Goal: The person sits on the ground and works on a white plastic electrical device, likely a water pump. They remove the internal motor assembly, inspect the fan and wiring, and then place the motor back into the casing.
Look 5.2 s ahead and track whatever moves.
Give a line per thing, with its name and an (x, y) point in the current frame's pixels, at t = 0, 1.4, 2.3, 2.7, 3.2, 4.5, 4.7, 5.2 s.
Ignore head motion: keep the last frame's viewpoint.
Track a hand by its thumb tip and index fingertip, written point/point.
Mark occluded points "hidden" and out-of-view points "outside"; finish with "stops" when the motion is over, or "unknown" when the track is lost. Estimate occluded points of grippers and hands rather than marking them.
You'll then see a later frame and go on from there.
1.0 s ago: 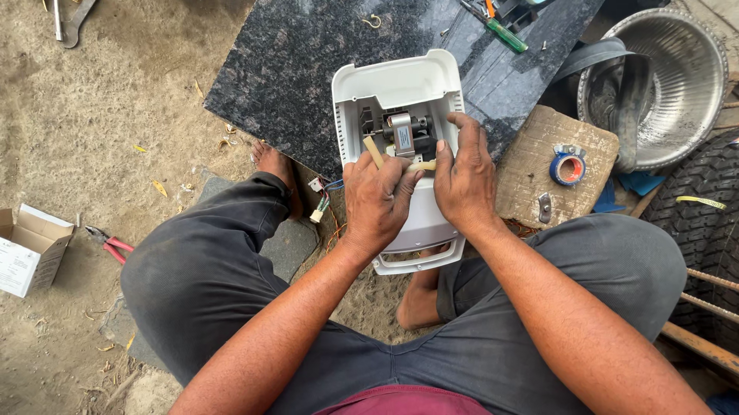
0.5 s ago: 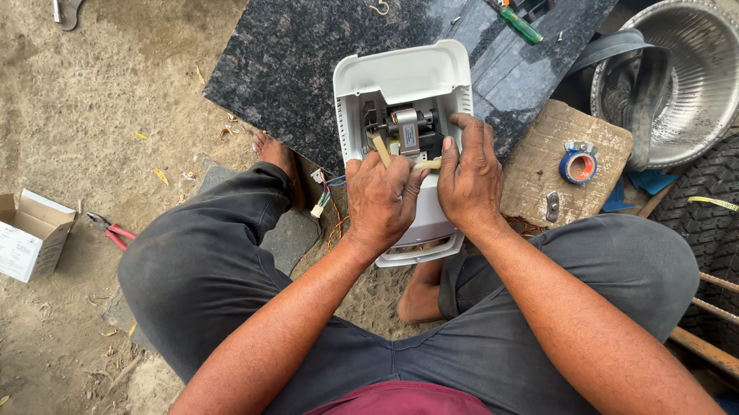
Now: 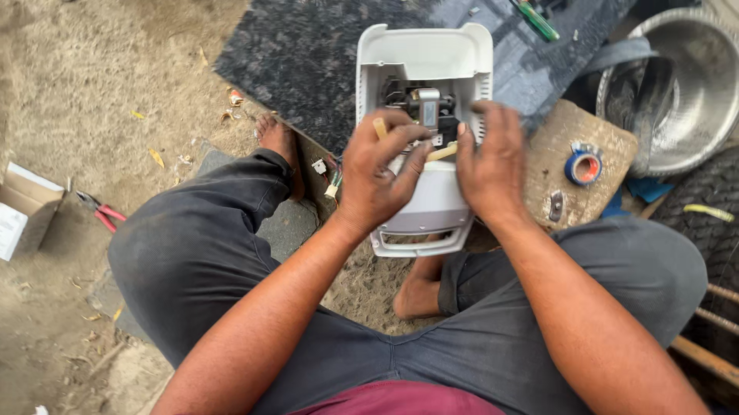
white plastic device casing: (423, 143) (461, 142) (461, 137) (459, 139) (450, 140) (449, 148) stops
motor assembly with black fan and yellow coil: (426, 113) (426, 113) (426, 113) (452, 118) (454, 111) (476, 129) (458, 130) (460, 114)
left hand: (427, 148)/(426, 133) (431, 171)/(390, 109) (426, 170)/(385, 96) (427, 175)/(386, 92) (423, 176)/(393, 91) (456, 133)/(419, 53) (456, 136)/(434, 80) (427, 70)/(403, 107)
right hand: (465, 125)/(476, 101) (437, 167)/(461, 158) (532, 75)/(501, 98) (458, 150)/(494, 85) (449, 146)/(465, 88) (483, 167)/(501, 86) (472, 171)/(487, 85) (479, 146)/(487, 88)

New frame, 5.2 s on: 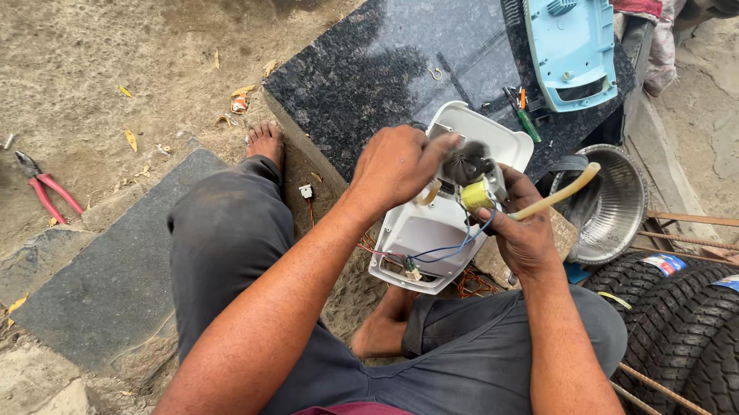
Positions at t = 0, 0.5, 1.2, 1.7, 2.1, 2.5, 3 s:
white plastic device casing: (445, 202) (449, 200) (464, 202) (467, 204) (470, 206) stops
motor assembly with black fan and yellow coil: (476, 184) (461, 179) (483, 169) (483, 176) (485, 179) (484, 184) (479, 177)
left hand: (454, 143)/(423, 164) (415, 172)/(423, 119) (418, 190)/(421, 177) (420, 194)/(425, 175) (425, 193)/(428, 169) (425, 196)/(429, 166) (422, 201)/(429, 161)
right hand: (481, 212)/(490, 168) (471, 193)/(477, 167) (506, 172)/(507, 170) (508, 180)/(506, 173) (508, 182)/(507, 176) (505, 191)/(542, 170) (486, 208)/(503, 182)

